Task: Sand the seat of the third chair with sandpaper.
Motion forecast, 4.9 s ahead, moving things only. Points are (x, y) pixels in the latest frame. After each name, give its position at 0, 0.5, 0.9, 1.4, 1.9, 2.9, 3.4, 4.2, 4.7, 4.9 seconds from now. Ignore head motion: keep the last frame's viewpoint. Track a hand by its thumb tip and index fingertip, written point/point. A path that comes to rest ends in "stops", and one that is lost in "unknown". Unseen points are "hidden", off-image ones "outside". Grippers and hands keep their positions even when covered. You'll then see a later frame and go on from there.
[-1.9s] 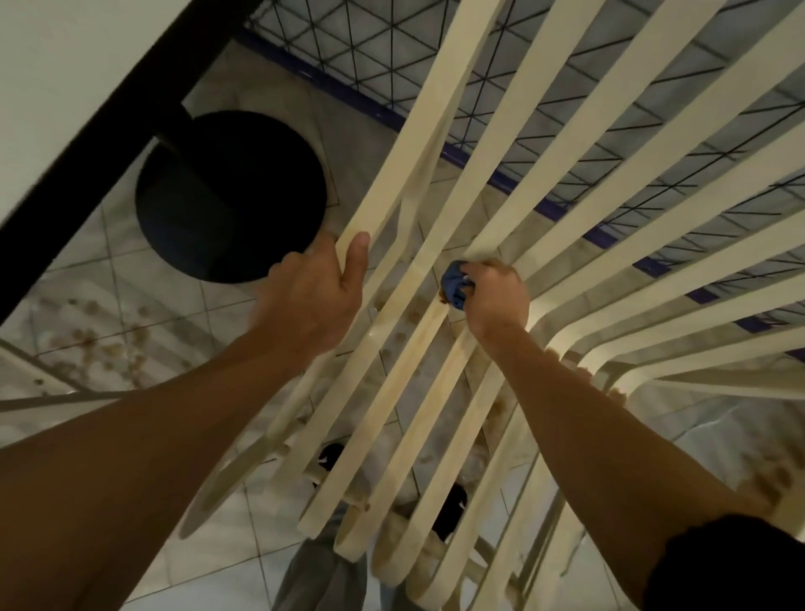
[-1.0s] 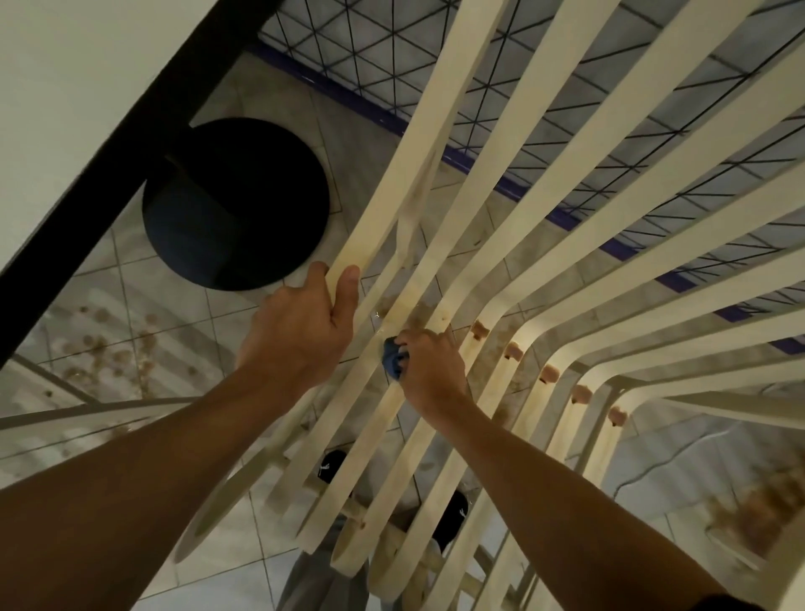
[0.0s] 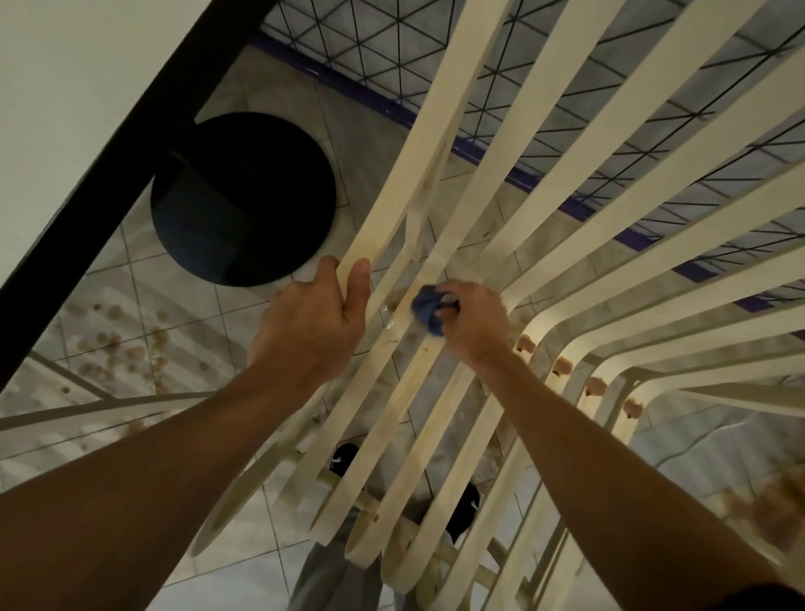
crumpled blue sandpaper: (430, 310) (425, 327) (416, 346) (378, 369) (435, 324) (396, 392) (392, 400) (391, 405) (363, 380) (349, 420)
left hand: (367, 266)/(347, 283) (367, 266)/(345, 284) (366, 269)/(346, 286) (367, 268)/(343, 284) (369, 265)/(347, 282) (364, 259)/(340, 273) (364, 258)/(341, 271) (279, 380)/(281, 398) stops
right hand: (449, 307)/(435, 291) (441, 328)/(430, 307) (428, 344)/(422, 326) (394, 365)/(377, 349) (450, 324)/(443, 302) (413, 394)/(401, 365) (409, 397)/(401, 371) (413, 405)/(398, 383) (384, 377)/(369, 364) (370, 415)/(351, 402)

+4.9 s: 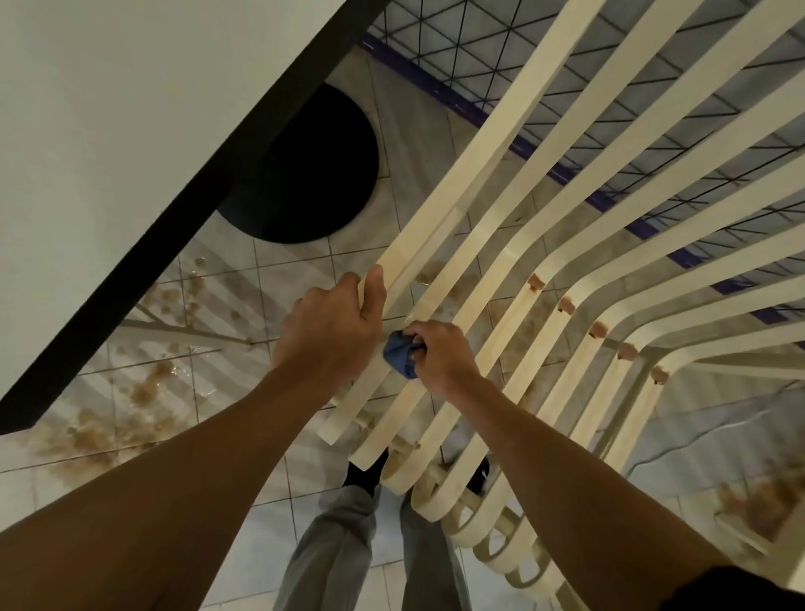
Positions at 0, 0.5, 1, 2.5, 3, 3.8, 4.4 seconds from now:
crumpled blue sandpaper: (401, 353) (463, 319) (428, 365) (394, 412) (403, 368) (401, 398) (347, 464)
right hand: (422, 349)/(404, 337) (482, 322)/(473, 300) (451, 361)/(434, 342) (409, 415)/(404, 390) (419, 368)/(415, 344) (417, 400)/(410, 378) (361, 461)/(352, 438)

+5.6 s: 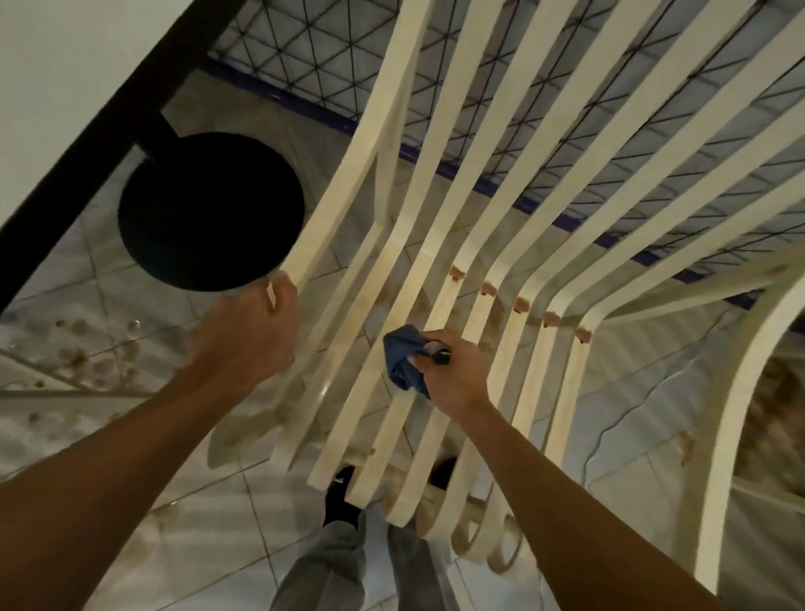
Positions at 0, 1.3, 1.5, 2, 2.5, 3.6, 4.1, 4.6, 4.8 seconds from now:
crumpled blue sandpaper: (406, 358) (445, 269) (455, 263) (440, 280) (437, 287) (448, 270) (457, 263) (453, 269) (443, 278)
left hand: (285, 271)/(282, 300) (354, 185)/(331, 206) stops
right hand: (414, 355)/(412, 340) (465, 271)/(451, 264) (476, 265)/(461, 257) (460, 280)/(447, 275) (455, 288)/(444, 282) (469, 275)/(456, 267) (482, 271)/(465, 257) (475, 265)/(463, 254) (463, 279)/(451, 272)

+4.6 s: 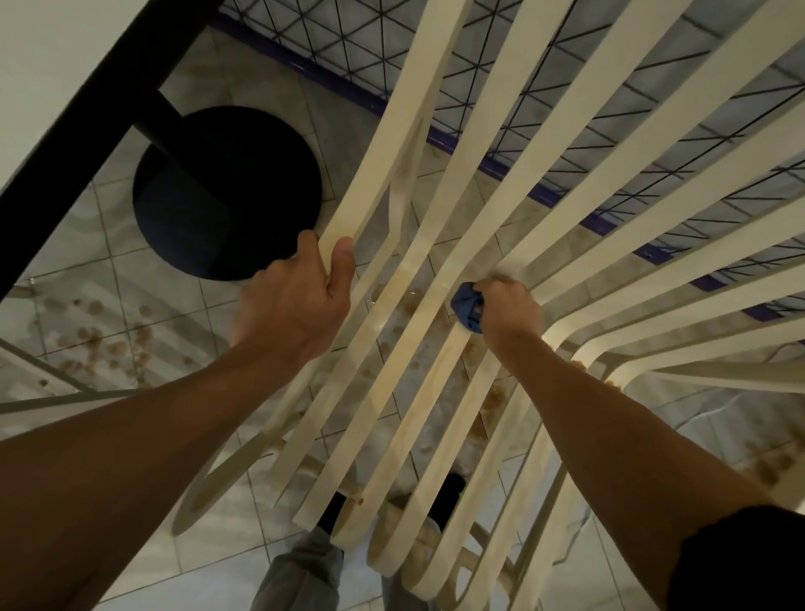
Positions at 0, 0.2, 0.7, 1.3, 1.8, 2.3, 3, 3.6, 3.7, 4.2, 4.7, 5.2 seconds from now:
crumpled blue sandpaper: (468, 307) (456, 317) (454, 326) (444, 351) (453, 352) (451, 348) (435, 366) (425, 389) (430, 380) (424, 391) (421, 401) (414, 406)
right hand: (493, 307)/(482, 291) (478, 322)/(466, 310) (474, 334)/(462, 317) (462, 352)/(457, 332) (468, 357)/(454, 322) (452, 350)/(459, 314) (445, 368)/(434, 346) (433, 392)/(421, 369) (439, 383)/(427, 361) (435, 392)/(422, 370) (428, 408)/(422, 381) (427, 408)/(418, 388)

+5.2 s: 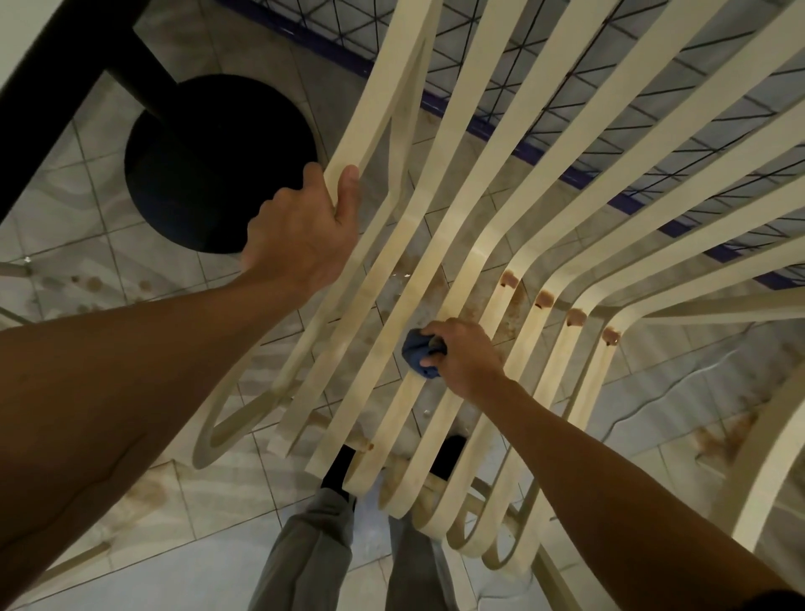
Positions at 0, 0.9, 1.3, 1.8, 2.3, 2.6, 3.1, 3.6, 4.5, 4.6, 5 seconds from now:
crumpled blue sandpaper: (421, 353) (431, 334) (422, 359) (415, 374) (413, 378) (411, 383) (411, 386) (405, 399) (407, 386) (405, 386) (400, 402)
left hand: (354, 172)/(322, 186) (354, 172)/(322, 184) (355, 170)/(321, 182) (355, 169)/(322, 183) (355, 167)/(323, 178) (352, 167)/(326, 185) (282, 298)/(255, 297) (283, 295)/(254, 291) (286, 295)/(257, 294) (283, 294)/(254, 293) (282, 296)/(250, 296)
right hand: (433, 354)/(424, 336) (447, 338)/(434, 321) (437, 359)/(426, 340) (431, 375)/(419, 361) (426, 380)/(419, 356) (424, 384)/(416, 368) (418, 386)/(417, 370) (416, 404)/(410, 383) (425, 387)/(416, 377) (424, 390)/(416, 382) (417, 402)/(410, 395)

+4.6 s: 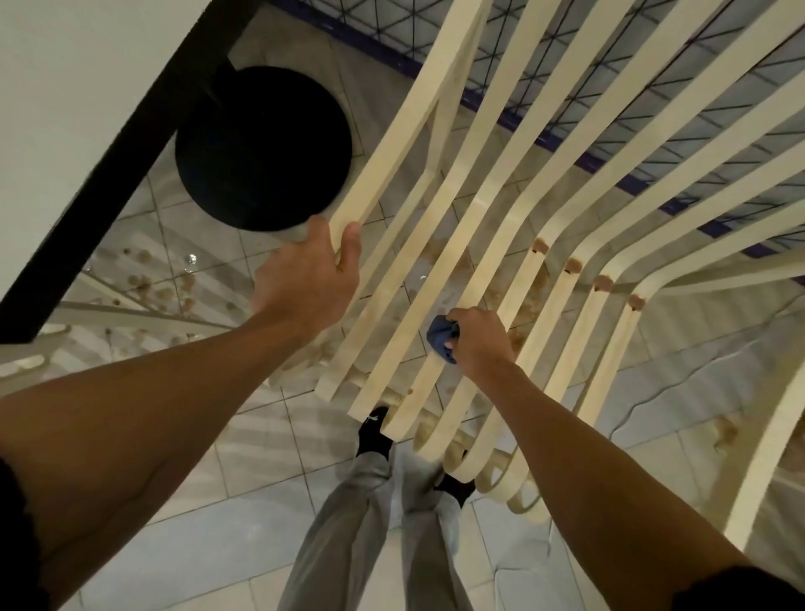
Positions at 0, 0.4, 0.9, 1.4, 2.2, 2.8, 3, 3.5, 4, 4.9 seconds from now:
crumpled blue sandpaper: (443, 338) (439, 352) (444, 352) (447, 348) (432, 370) (418, 383) (422, 371) (422, 379) (406, 413) (396, 424)
right hand: (461, 341)/(453, 334) (454, 352)/(448, 346) (463, 350)/(457, 346) (464, 345)/(456, 336) (449, 367)/(441, 355) (437, 378)/(423, 366) (441, 368)/(428, 352) (438, 378)/(429, 360) (422, 411)/(412, 398) (411, 426)/(402, 415)

